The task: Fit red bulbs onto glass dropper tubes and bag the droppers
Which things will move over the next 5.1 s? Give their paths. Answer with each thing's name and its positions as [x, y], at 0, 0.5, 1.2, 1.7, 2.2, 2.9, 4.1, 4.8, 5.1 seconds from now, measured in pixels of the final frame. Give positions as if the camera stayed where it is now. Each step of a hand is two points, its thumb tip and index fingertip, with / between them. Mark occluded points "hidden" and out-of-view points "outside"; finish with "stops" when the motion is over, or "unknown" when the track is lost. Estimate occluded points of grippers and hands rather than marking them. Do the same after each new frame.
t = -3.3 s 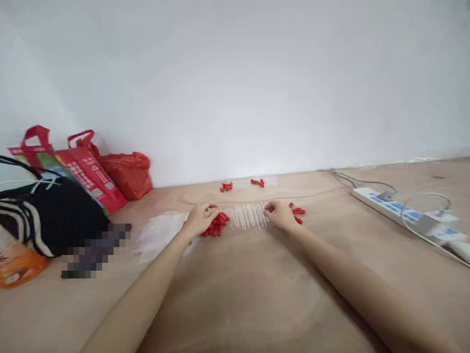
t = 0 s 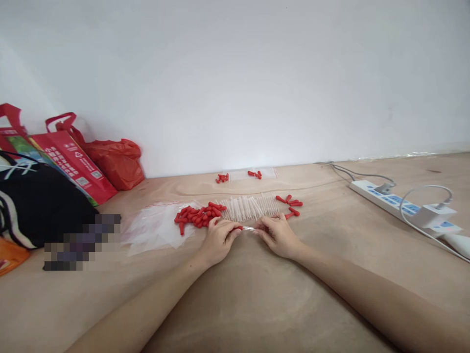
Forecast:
red rubber bulb: [239, 228] [240, 235] [241, 238] [238, 232] [236, 231] [236, 238] [289, 192] [281, 196] [281, 196]
glass dropper tube: [250, 228] [251, 234] [252, 237] [249, 231] [251, 228] [252, 236] [296, 200] hidden hidden
left hand: [240, 230]/[243, 231] [243, 236]/[244, 239] [245, 239]/[244, 242] [243, 233]/[243, 236] [242, 233]/[242, 232] [244, 238]/[243, 242] [237, 233]/[239, 226] [246, 222]/[243, 224] [264, 204]/[255, 203]
right hand: [256, 232]/[257, 233] [256, 235]/[258, 238] [256, 236]/[257, 240] [255, 234]/[256, 233] [260, 231]/[259, 232] [259, 235]/[259, 240] [295, 200]/[296, 200] [284, 219]/[286, 218] [289, 198]/[287, 200]

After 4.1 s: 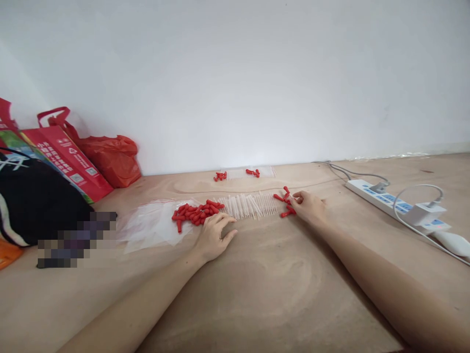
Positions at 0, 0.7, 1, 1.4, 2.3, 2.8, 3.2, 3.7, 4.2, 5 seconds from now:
red rubber bulb: hidden hidden [290, 209] [279, 214] [252, 227] [253, 229] [252, 233] [254, 234] [253, 228] [278, 191]
glass dropper tube: hidden hidden hidden hidden [239, 227] [242, 230] [243, 233] [243, 235] [243, 229] [284, 200]
left hand: [234, 231]/[237, 223] [243, 220]/[241, 222] [261, 203]/[252, 201] [258, 203]/[253, 200] [230, 230]/[235, 232] [236, 232]/[238, 234] [239, 234]/[241, 236] [239, 235]/[242, 237] [241, 232]/[244, 234] [242, 235]/[244, 231]
right hand: [292, 198]/[293, 198] [281, 217]/[283, 216] [286, 197]/[284, 198] [283, 199]/[284, 200] [252, 230]/[246, 226] [252, 232]/[245, 232] [252, 235]/[248, 237] [250, 239]/[247, 238] [248, 234]/[245, 229] [278, 195]/[281, 194]

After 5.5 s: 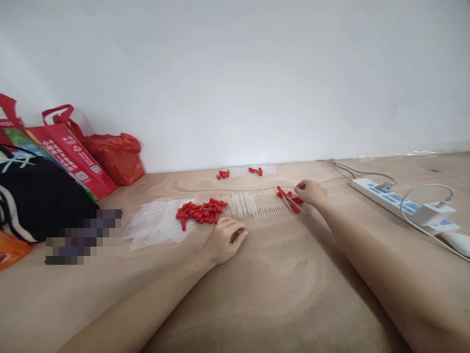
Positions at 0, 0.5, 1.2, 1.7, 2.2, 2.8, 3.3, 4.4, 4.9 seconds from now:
red rubber bulb: hidden [297, 200] [274, 209] [273, 213] [271, 211] [259, 227] [260, 231] [259, 235] [284, 217]
glass dropper tube: hidden hidden hidden hidden [246, 213] [247, 229] [249, 233] [249, 235] [302, 195]
left hand: [246, 233]/[248, 232] [245, 232]/[247, 233] [244, 207]/[242, 207] [256, 202]/[250, 201] [245, 213]/[244, 216] [239, 230]/[242, 231] [243, 234]/[247, 233] [246, 236]/[250, 235] [236, 230]/[237, 212]
right hand: [296, 190]/[297, 191] [300, 206]/[297, 199] [276, 212]/[272, 210] [272, 215]/[270, 215] [268, 214]/[266, 214] [257, 229]/[251, 229] [256, 236]/[255, 236] [252, 238]/[252, 238] [306, 196]/[308, 198]

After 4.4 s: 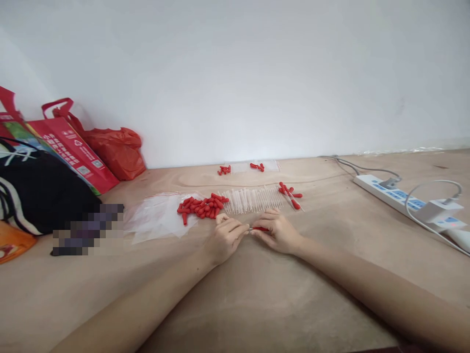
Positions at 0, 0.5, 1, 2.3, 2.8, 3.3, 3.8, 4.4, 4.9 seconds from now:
red rubber bulb: [284, 189] [284, 189] [284, 189] [297, 164] [315, 187] [304, 203] stops
glass dropper tube: hidden hidden hidden [297, 181] [298, 186] [298, 190] [299, 195] stops
red rubber bulb: [281, 184] [281, 184] [281, 184] [304, 166] [318, 189] [308, 201] stops
glass dropper tube: [289, 197] [289, 197] [289, 197] [302, 182] [302, 186] [302, 190] [302, 194] stops
red rubber bulb: [260, 230] [285, 213] [300, 202] [308, 205] stops
glass dropper tube: [250, 230] [304, 191] [302, 192] hidden hidden hidden [307, 193] stops
red rubber bulb: [296, 205] [296, 205] [296, 205] [296, 205] hidden hidden hidden [231, 223] [231, 222]
left hand: [247, 231]/[251, 230] [237, 225]/[238, 207] [237, 225]/[239, 214] [236, 225]/[237, 219] [362, 276]/[357, 257] [274, 228]/[283, 231] [240, 220]/[246, 213] [235, 225]/[238, 222] [235, 224]/[238, 220]
right hand: [252, 233]/[252, 233] [307, 192]/[309, 194] [301, 195]/[303, 201] [296, 179]/[298, 183] [304, 185]/[302, 187] [304, 196]/[295, 193] [308, 187]/[302, 184] [283, 198]/[285, 203] [283, 198]/[282, 200]

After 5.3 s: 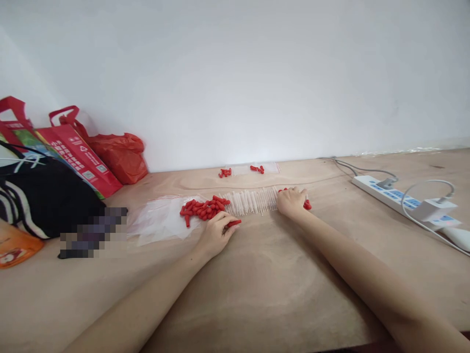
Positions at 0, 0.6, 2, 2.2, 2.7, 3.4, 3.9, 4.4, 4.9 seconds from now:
red rubber bulb: [234, 224] [230, 221] [237, 227] [238, 230] [239, 235] [239, 227] [290, 203] hidden hidden
glass dropper tube: hidden [263, 220] [251, 226] [253, 227] [253, 233] [253, 219] [294, 193] hidden hidden
left hand: [237, 225]/[240, 223] [235, 223]/[238, 219] [240, 227]/[243, 229] [242, 229]/[244, 233] [246, 236]/[246, 238] [247, 227]/[249, 229] [246, 231]/[248, 229] [243, 229]/[245, 228] [244, 204]/[243, 201]
right hand: [283, 200]/[282, 201] [281, 217]/[281, 220] [260, 227]/[261, 231] [262, 227]/[262, 231] [261, 233]/[261, 238] [260, 216]/[260, 216] [293, 187]/[296, 187] [283, 199]/[291, 201] [290, 197]/[294, 201]

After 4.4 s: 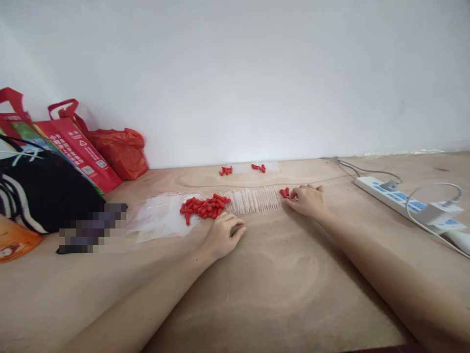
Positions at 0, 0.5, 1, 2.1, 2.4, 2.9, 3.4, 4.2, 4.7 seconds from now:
red rubber bulb: hidden hidden [282, 211] [261, 222] [261, 225] [263, 229] [260, 233] hidden hidden
glass dropper tube: hidden hidden hidden [249, 223] [250, 225] [252, 230] [251, 233] hidden hidden
left hand: [244, 228]/[245, 227] [245, 202]/[244, 200] [258, 197]/[252, 195] [242, 225]/[246, 225] [243, 227]/[249, 226] [243, 231]/[253, 231] [246, 233]/[255, 234] [241, 227]/[243, 213] [242, 229]/[243, 222]
right hand: [284, 199]/[292, 200] [292, 196]/[295, 201] [281, 211]/[285, 215] [262, 225]/[254, 225] [260, 229]/[254, 227] [261, 233]/[256, 234] [256, 235]/[252, 235] [303, 196]/[304, 195] [288, 191]/[288, 190]

